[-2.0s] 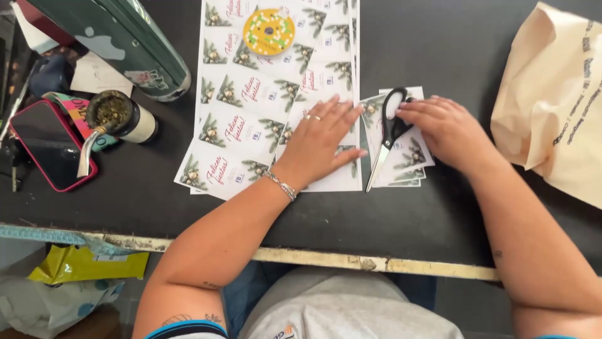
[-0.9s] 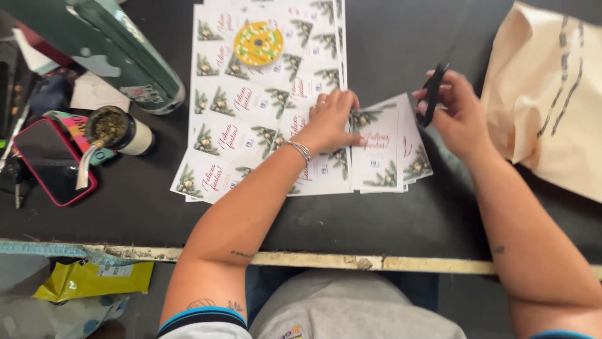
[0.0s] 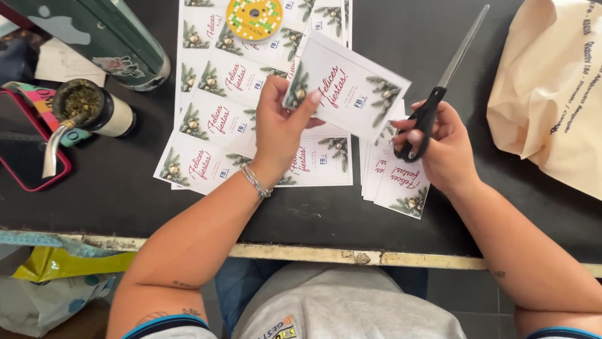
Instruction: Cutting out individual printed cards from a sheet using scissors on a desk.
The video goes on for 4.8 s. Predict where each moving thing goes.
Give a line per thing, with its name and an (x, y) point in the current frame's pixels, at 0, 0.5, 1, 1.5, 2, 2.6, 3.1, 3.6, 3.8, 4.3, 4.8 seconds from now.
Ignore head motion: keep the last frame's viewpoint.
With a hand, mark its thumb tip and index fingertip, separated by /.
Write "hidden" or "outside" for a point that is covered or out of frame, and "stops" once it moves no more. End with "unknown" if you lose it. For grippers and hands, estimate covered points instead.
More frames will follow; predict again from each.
black-handled scissors: (438, 94) (457, 106) (460, 126) (462, 109) (404, 143) (393, 154) stops
printed "Felices fiestas" card: (348, 87) (365, 125) (365, 129) (365, 127) (317, 100) (326, 116) stops
left hand: (314, 95)/(298, 93) (359, 144)/(357, 138) (359, 154)/(350, 131) (363, 163)/(360, 172) (327, 117)/(349, 136) (349, 143)/(359, 149) stops
right hand: (403, 133)/(415, 108) (408, 144)/(424, 120) (397, 154)/(430, 126) (398, 146)/(426, 117) (390, 182)/(385, 150) (375, 187)/(374, 163) stops

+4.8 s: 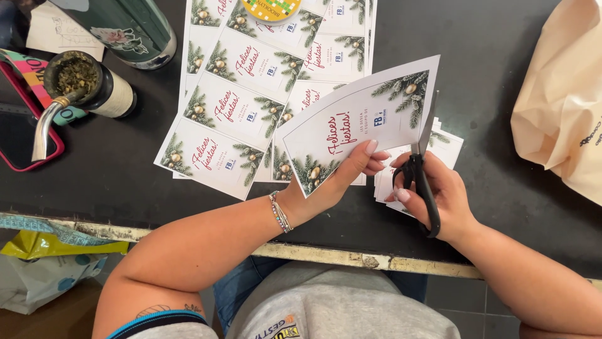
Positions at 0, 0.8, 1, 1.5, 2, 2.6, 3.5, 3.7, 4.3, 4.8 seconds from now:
printed "Felices fiestas" card: (357, 121) (358, 121) (358, 121) (357, 121) (358, 121) (359, 122) (359, 122) (359, 122) (357, 121) (364, 131)
left hand: (377, 146)/(386, 154) (378, 147)/(388, 155) (377, 146)/(387, 154) (379, 147)/(386, 155) (375, 148)/(385, 156) (376, 149)/(384, 157) (376, 149)/(383, 159) (376, 149)/(384, 160) (375, 150)/(383, 163) (382, 155)/(388, 173)
right hand: (398, 192)/(394, 169) (399, 192)/(395, 169) (399, 192)/(395, 169) (400, 188)/(398, 169) (402, 186)/(398, 175) (400, 185)/(399, 177) (400, 182)/(399, 177) (400, 181)/(399, 177) (399, 183)/(401, 178) (404, 184)/(404, 180)

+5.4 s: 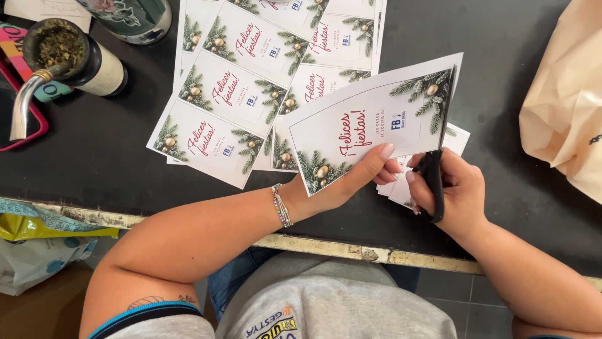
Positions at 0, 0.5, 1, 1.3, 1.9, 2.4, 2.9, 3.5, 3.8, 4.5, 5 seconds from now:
black-handled scissors: (435, 153) (434, 152) (433, 141) (417, 145) (407, 157) (419, 148) stops
printed "Felices fiestas" card: (374, 121) (373, 121) (360, 85) (324, 56) (350, 29) (375, 52) (375, 58) (377, 60) stops
left hand: (395, 150)/(400, 168) (394, 151)/(399, 168) (367, 120)/(372, 141) (333, 82)/(334, 64) (348, 81)/(350, 51) (375, 117)/(371, 76) (375, 122)/(374, 82) (376, 122)/(376, 85) stops
right hand: (411, 175)/(414, 171) (410, 174)/(412, 171) (409, 171)/(410, 165) (406, 176)/(405, 170) (405, 190)/(396, 181) (408, 179)/(400, 171) (405, 180)/(396, 168) (405, 181)/(397, 168) (405, 182)/(396, 167) (401, 179)/(398, 169) (399, 177)/(399, 171)

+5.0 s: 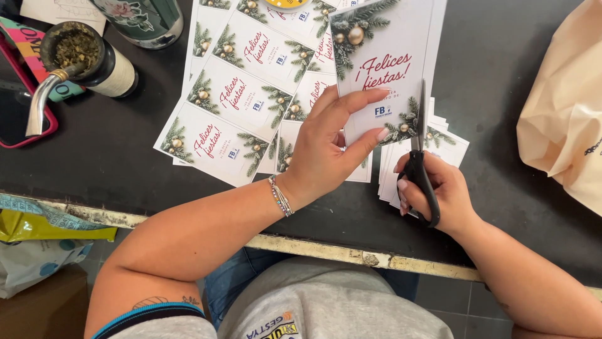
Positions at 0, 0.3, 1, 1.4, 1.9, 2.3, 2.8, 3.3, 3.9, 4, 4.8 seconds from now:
black-handled scissors: (418, 154) (417, 154) (417, 153) (418, 154) (419, 153) (424, 155) (425, 156) (437, 159) (439, 160) (440, 159) (435, 158)
printed "Felices fiestas" card: (385, 71) (384, 71) (381, 71) (382, 72) (381, 71) (393, 82) (392, 83) (406, 103) (408, 109) (409, 109) (393, 122)
left hand: (381, 131)/(382, 94) (380, 130)/(382, 95) (381, 131)/(382, 94) (381, 131)/(382, 93) (383, 131)/(381, 90) (386, 142)/(388, 100) (387, 144)/(391, 104) (394, 162)/(403, 121) (393, 165)/(402, 126) (395, 167)/(403, 125) (375, 126)/(379, 88)
right hand: (401, 182)/(400, 176) (401, 182)/(400, 177) (399, 182)/(400, 177) (400, 180)/(401, 176) (400, 180)/(403, 175) (402, 178)/(404, 175) (402, 178)/(405, 174) (406, 178)/(411, 180) (408, 180)/(416, 183) (408, 181)/(417, 185) (410, 187)/(410, 180)

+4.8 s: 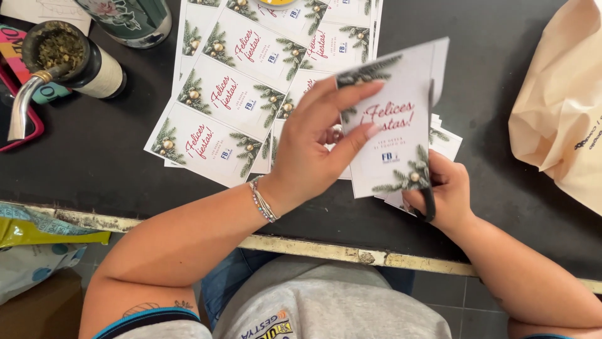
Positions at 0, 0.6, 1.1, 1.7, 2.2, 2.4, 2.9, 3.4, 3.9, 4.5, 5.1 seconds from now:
black-handled scissors: (430, 155) (437, 151) (438, 152) (439, 153) (443, 149) (443, 148) (442, 149) (435, 144) (469, 125) (529, 116) (444, 150)
printed "Felices fiestas" card: (388, 121) (396, 135) (397, 137) (396, 138) (401, 153) (401, 153) (401, 153) (390, 143) (386, 162) (420, 121) (370, 143)
left hand: (370, 125)/(373, 86) (375, 141)/(385, 106) (375, 141)/(387, 109) (374, 144)/(384, 109) (383, 154)/(394, 123) (383, 153)/(394, 122) (382, 154)/(394, 123) (375, 142)/(385, 108) (386, 159)/(398, 95) (380, 144)/(379, 89) (398, 166)/(396, 179)
right hand: (406, 184)/(406, 178) (395, 190)/(403, 163) (403, 182)/(404, 163) (397, 182)/(403, 159) (402, 177)/(408, 155) (402, 178)/(408, 157) (402, 177)/(407, 157) (403, 177)/(408, 154) (435, 157)/(435, 144) (465, 133)/(486, 123) (402, 174)/(422, 153)

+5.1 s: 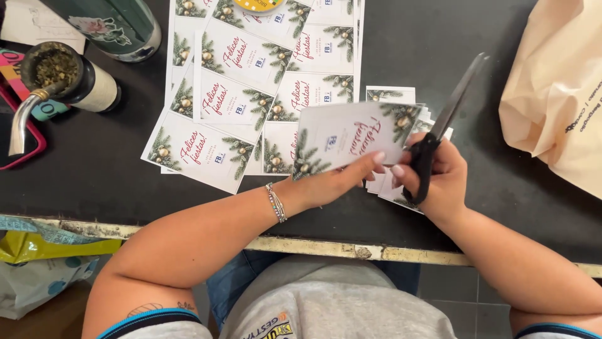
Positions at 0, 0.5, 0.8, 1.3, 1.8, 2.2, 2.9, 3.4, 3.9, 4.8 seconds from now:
black-handled scissors: (432, 141) (400, 170) (395, 171) (397, 172) (397, 172) (397, 171) stops
printed "Felices fiestas" card: (356, 139) (321, 130) (323, 135) (329, 141) (330, 142) stops
left hand: (383, 159)/(384, 173) (369, 144)/(379, 154) (368, 148)/(382, 151) (375, 154)/(384, 149) (376, 156)/(385, 148) (375, 156)/(383, 149) (376, 158)/(384, 154) (379, 156)/(385, 153) (380, 159)/(386, 160) (381, 160)/(386, 163)
right hand: (392, 168)/(411, 146) (380, 204)/(375, 174) (374, 201)/(371, 178) (376, 198)/(373, 173) (374, 198)/(372, 170) (375, 197)/(374, 171) (370, 190)/(371, 173) (370, 188)/(373, 181) stops

